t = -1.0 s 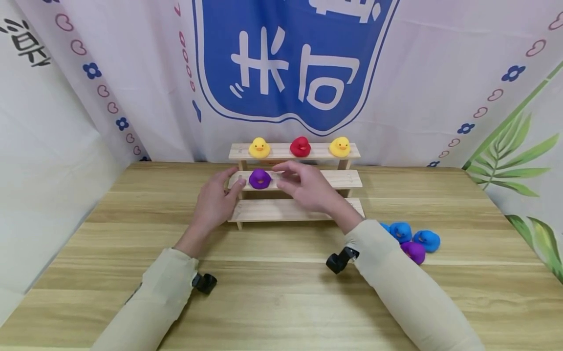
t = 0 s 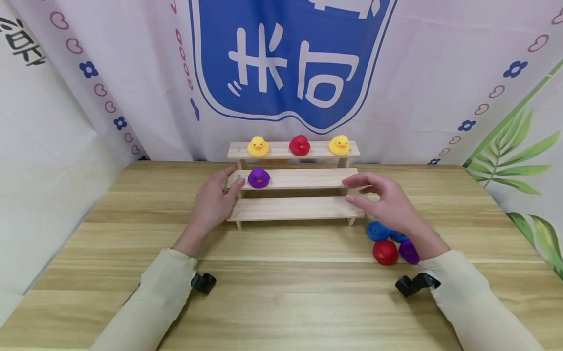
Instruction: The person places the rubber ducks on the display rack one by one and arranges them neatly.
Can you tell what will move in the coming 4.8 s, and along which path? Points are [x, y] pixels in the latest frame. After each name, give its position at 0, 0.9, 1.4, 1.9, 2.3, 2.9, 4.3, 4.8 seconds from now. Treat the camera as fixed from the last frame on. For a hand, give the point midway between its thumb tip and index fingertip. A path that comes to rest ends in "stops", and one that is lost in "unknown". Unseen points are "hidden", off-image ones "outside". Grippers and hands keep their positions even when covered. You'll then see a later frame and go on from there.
blue rubber duck: [377, 231] [377, 231] [378, 233] [378, 229] [378, 219] [371, 206] [323, 183] [309, 181]
right hand: [336, 189] [363, 219] [362, 227] [363, 226] [365, 216] [355, 205] [312, 181] [299, 178]

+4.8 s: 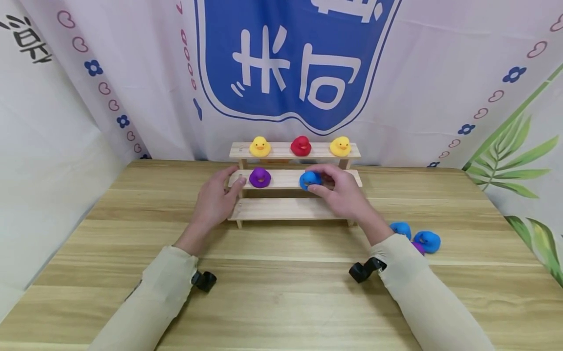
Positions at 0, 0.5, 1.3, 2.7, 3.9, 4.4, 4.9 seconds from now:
blue rubber duck: [401, 230] [401, 230] [401, 230] [401, 230] [399, 232] [396, 221] [382, 205]
right hand: [300, 179] [298, 177] [302, 175] [371, 199] [390, 230] [386, 218] [373, 202]

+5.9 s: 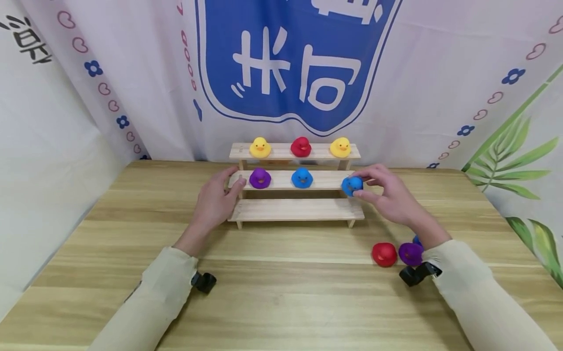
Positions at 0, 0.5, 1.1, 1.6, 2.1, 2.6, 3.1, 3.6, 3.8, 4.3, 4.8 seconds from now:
blue rubber duck: [352, 185] [345, 181] [341, 178] stops
blue rubber duck: [417, 240] [417, 240] [417, 240] [417, 240] [417, 240] [417, 240] [426, 242] [424, 232] [419, 226] [398, 212] [375, 204]
right hand: [344, 185] [339, 179] [336, 174] [365, 176] [400, 205] [418, 237] [415, 242] [413, 229] [409, 222] [388, 210] [365, 201]

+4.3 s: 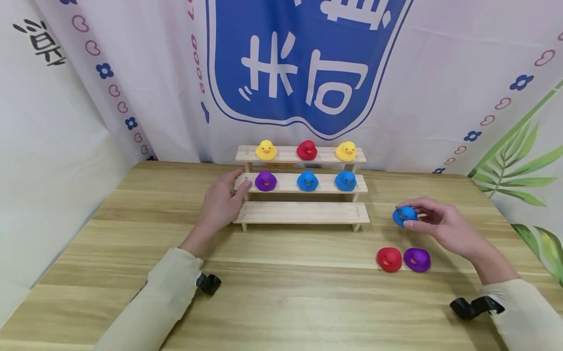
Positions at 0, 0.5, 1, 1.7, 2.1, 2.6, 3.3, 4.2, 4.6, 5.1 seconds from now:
blue rubber duck: [405, 216] [381, 208] [360, 208] [321, 212] [300, 215] [279, 216] [268, 212] stops
right hand: [393, 214] [370, 205] [351, 206] [312, 211] [290, 213] [269, 213] [261, 208] [284, 215] [320, 220] [360, 225]

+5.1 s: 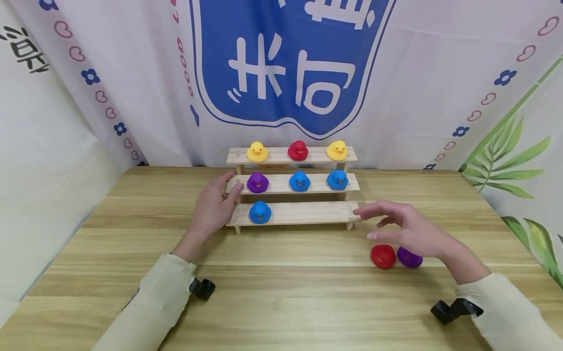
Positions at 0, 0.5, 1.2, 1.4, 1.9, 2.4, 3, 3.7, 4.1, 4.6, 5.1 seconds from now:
red rubber duck: [383, 256] [383, 256] [382, 257] [382, 256] [373, 244] [357, 234] [332, 226] [318, 221] [314, 220] [310, 218] [304, 214]
right hand: [353, 223] [367, 244] [369, 256] [369, 255] [361, 244] [347, 233] [321, 226] [308, 221] [307, 219] [304, 216] [297, 212]

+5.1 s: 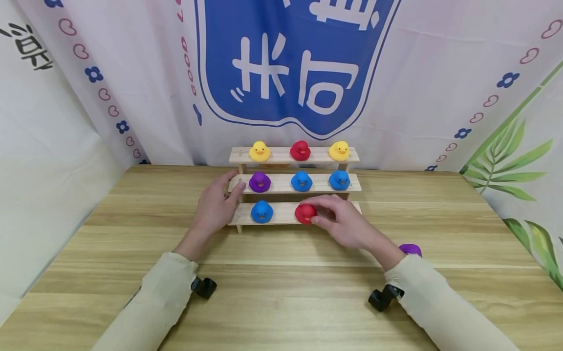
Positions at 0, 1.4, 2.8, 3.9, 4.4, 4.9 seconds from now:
purple rubber duck: [412, 251] [412, 251] [410, 255] [388, 232] [376, 227] [373, 222]
right hand: [299, 212] [359, 227] [392, 256] [374, 234] [366, 229] [365, 223]

